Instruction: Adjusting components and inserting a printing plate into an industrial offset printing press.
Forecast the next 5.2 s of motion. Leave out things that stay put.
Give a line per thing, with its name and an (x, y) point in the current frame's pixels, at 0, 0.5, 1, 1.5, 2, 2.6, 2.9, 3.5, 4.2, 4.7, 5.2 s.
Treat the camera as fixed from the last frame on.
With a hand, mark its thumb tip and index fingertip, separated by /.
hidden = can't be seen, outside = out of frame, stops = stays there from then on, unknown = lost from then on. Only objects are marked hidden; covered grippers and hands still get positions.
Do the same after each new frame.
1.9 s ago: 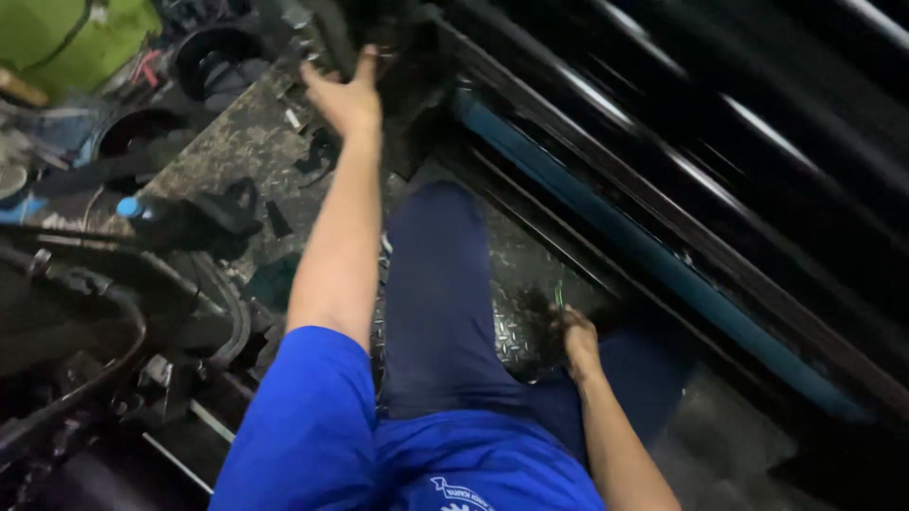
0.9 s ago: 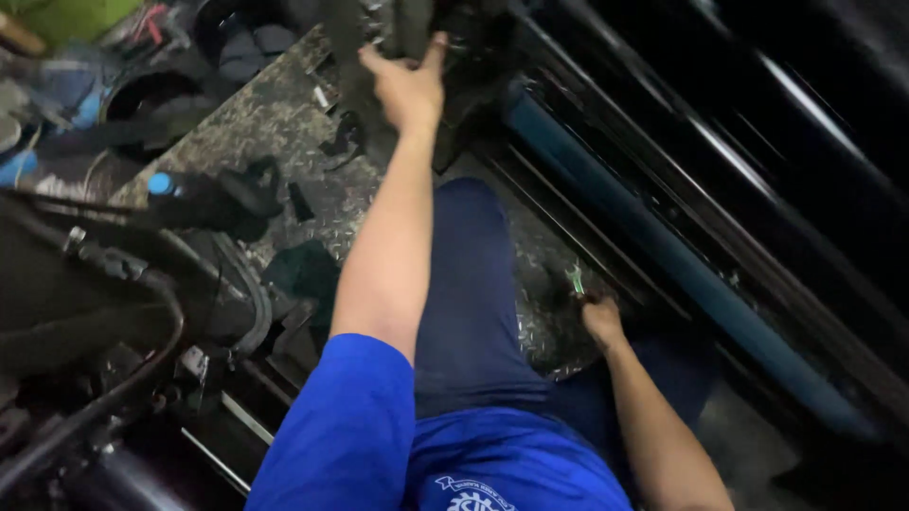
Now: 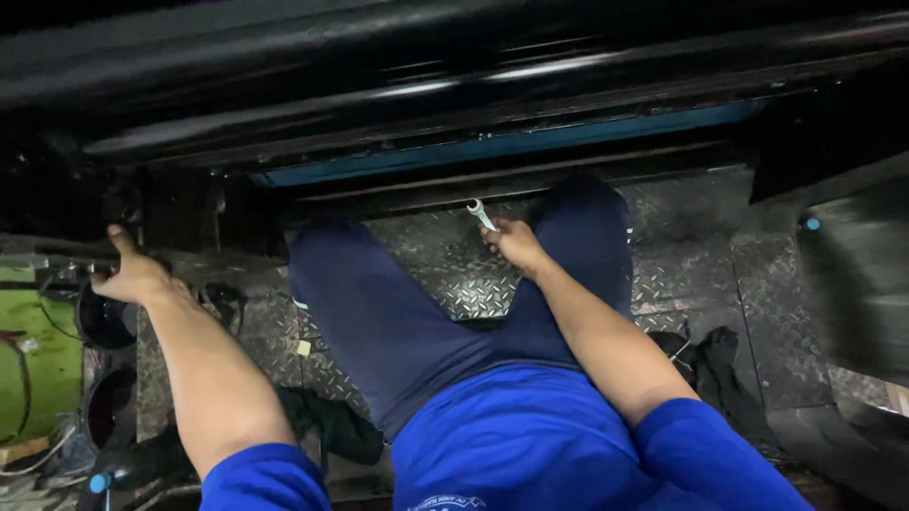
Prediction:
small green open-end wrench: (484, 219) (480, 218) (474, 222) (483, 185) (495, 144) (499, 134) (504, 134) (514, 187) (372, 172) (385, 179) (491, 134)
left hand: (113, 226)/(94, 255) (108, 231)/(91, 258) (105, 235)/(86, 259) (107, 220)/(86, 245) (213, 176)/(198, 174) (477, 96)/(464, 99) (482, 92)/(461, 94) (406, 164)/(394, 157) (248, 124)/(170, 130) (231, 120)/(153, 124) (228, 121)/(159, 133)
right hand: (481, 230)/(479, 229) (478, 232)/(476, 230) (472, 234)/(470, 234) (489, 195)/(479, 201) (503, 154)/(494, 163) (505, 152)/(493, 152) (509, 146)/(505, 162) (527, 191)/(523, 208) (387, 181)/(381, 192) (404, 194)/(395, 200) (486, 164)/(489, 159)

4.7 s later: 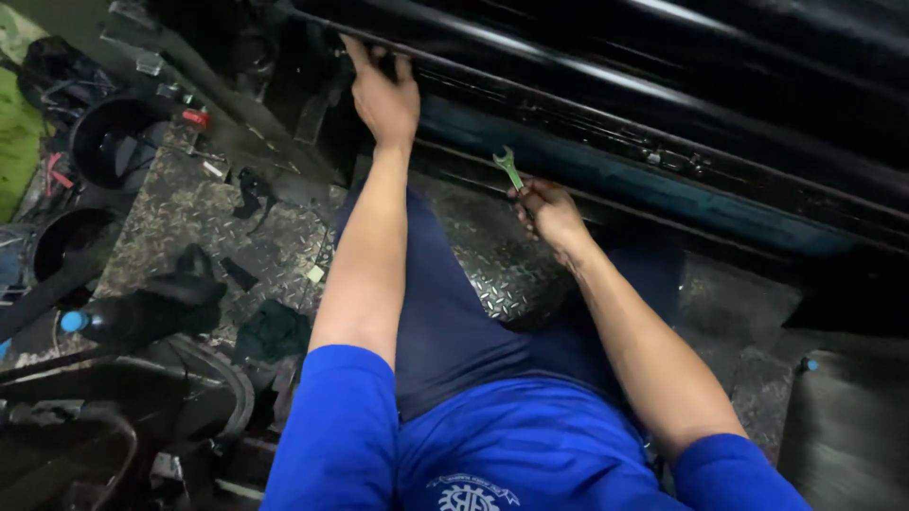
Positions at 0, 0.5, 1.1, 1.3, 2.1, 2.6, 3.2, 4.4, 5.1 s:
small green open-end wrench: (513, 173) (626, 177) (576, 155) (576, 154) (570, 167) (584, 161) (588, 168) (732, 241) (724, 238)
left hand: (403, 56)/(338, 26) (400, 56)/(337, 37) (384, 76)/(328, 60) (382, 75)/(320, 60) (388, 73)/(324, 67) (378, 86)/(330, 61) (393, 78)/(342, 49) (400, 77)/(354, 49) (738, 232)/(736, 190)
right hand: (524, 194)/(512, 196) (608, 201)/(611, 198) (572, 178)/(617, 133) (579, 173)/(602, 148) (568, 186)/(614, 143) (582, 182)/(615, 146) (586, 190)/(621, 157) (728, 253)/(703, 249) (716, 250)/(700, 247)

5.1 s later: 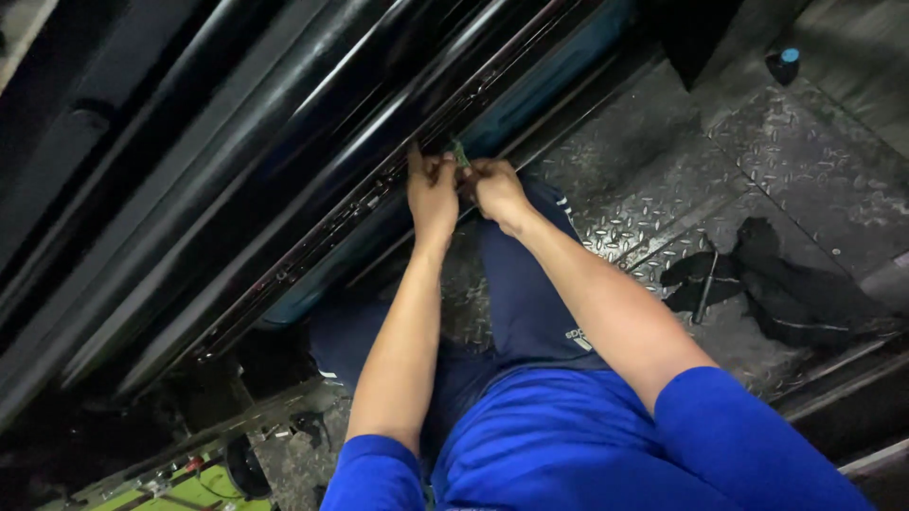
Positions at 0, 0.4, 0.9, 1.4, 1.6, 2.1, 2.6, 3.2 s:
small green open-end wrench: (462, 158) (461, 159) (468, 163) (466, 154) hidden hidden hidden (497, 166)
left hand: (449, 155)/(419, 134) (445, 164)/(409, 138) (471, 175)/(427, 145) (491, 166)/(454, 129) (463, 149)/(417, 136) (458, 140)/(453, 130) (481, 152)/(425, 138) (476, 176)/(430, 146)
right hand: (470, 168)/(459, 181) (467, 172)/(458, 182) (472, 173)/(465, 186) (477, 157)/(461, 162) (478, 170)/(467, 183) (473, 163)/(472, 181) (485, 163)/(475, 179) (506, 173)/(496, 188)

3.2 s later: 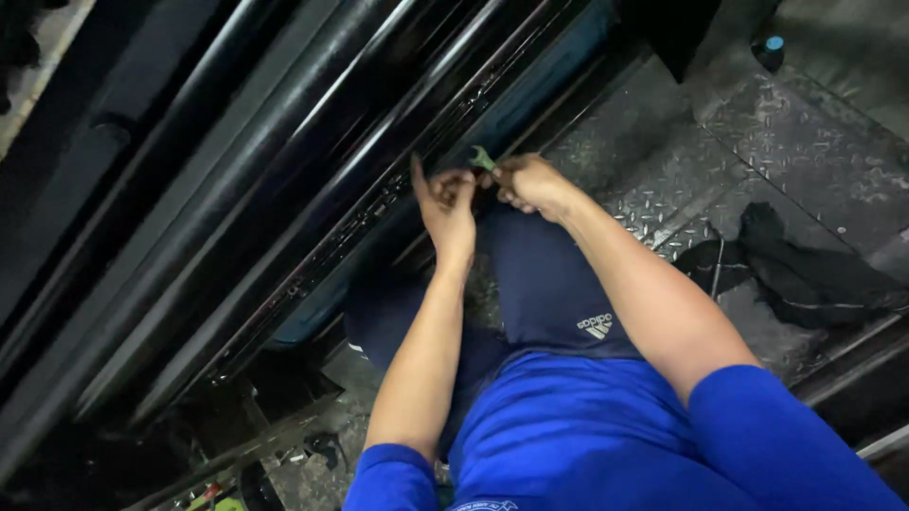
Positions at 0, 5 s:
small green open-end wrench: (489, 165) outside
left hand: (468, 176)/(420, 153) (132, 210)/(108, 208)
right hand: (498, 171)/(490, 187) outside

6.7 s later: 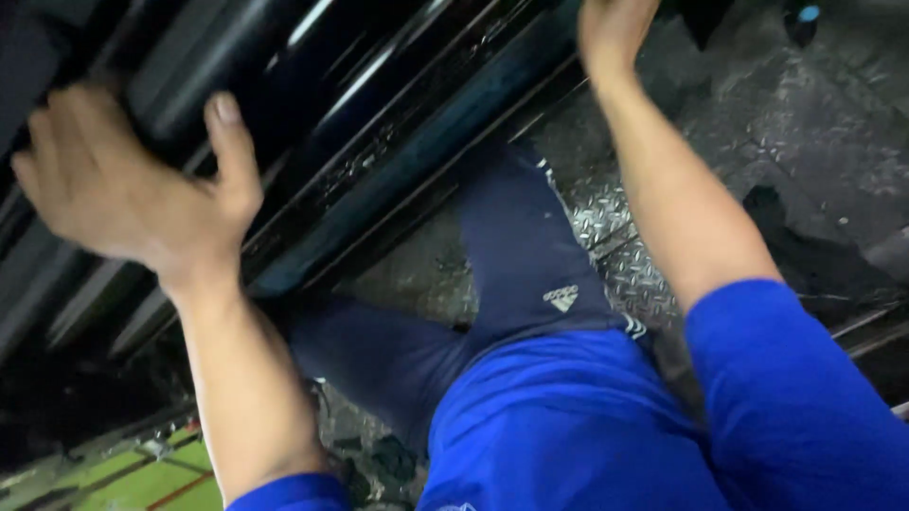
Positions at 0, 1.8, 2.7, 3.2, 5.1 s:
small green open-end wrench: hidden hidden outside outside (318, 114)
left hand: (212, 130)/(134, 110) (435, 107)/(416, 84) (450, 116)/(414, 84) (450, 118)/(430, 94) unknown

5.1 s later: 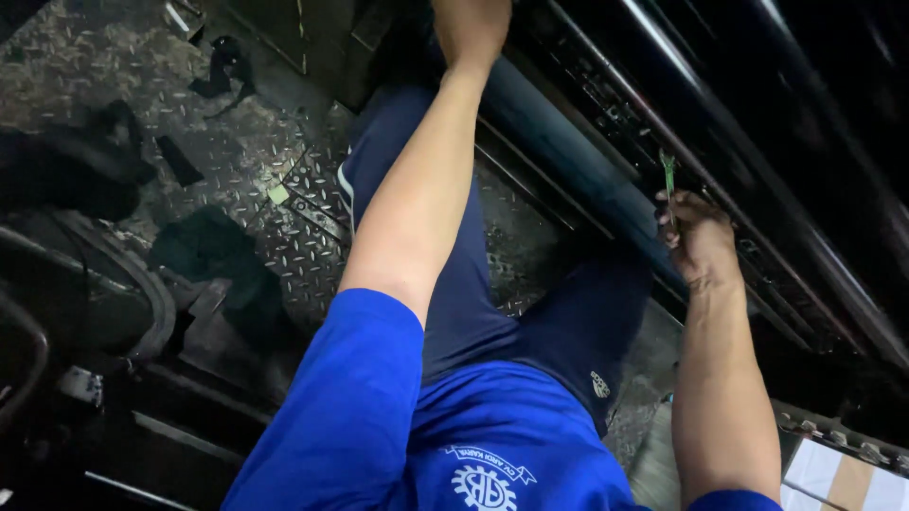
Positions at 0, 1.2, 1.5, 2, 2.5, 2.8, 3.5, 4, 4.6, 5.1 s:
small green open-end wrench: (669, 185) (552, 74) (535, 70) (526, 131) (636, 235) (686, 212) (687, 188) (672, 186) (644, 176) (705, 207)
right hand: (673, 203)/(664, 200) (551, 69)/(540, 74) (535, 64)/(529, 62) (524, 127)/(515, 141) (638, 236)/(623, 240) (677, 217)/(670, 209) (662, 196)/(686, 157) (655, 194)/(670, 163) (629, 184)/(636, 174) (690, 199)/(726, 176)

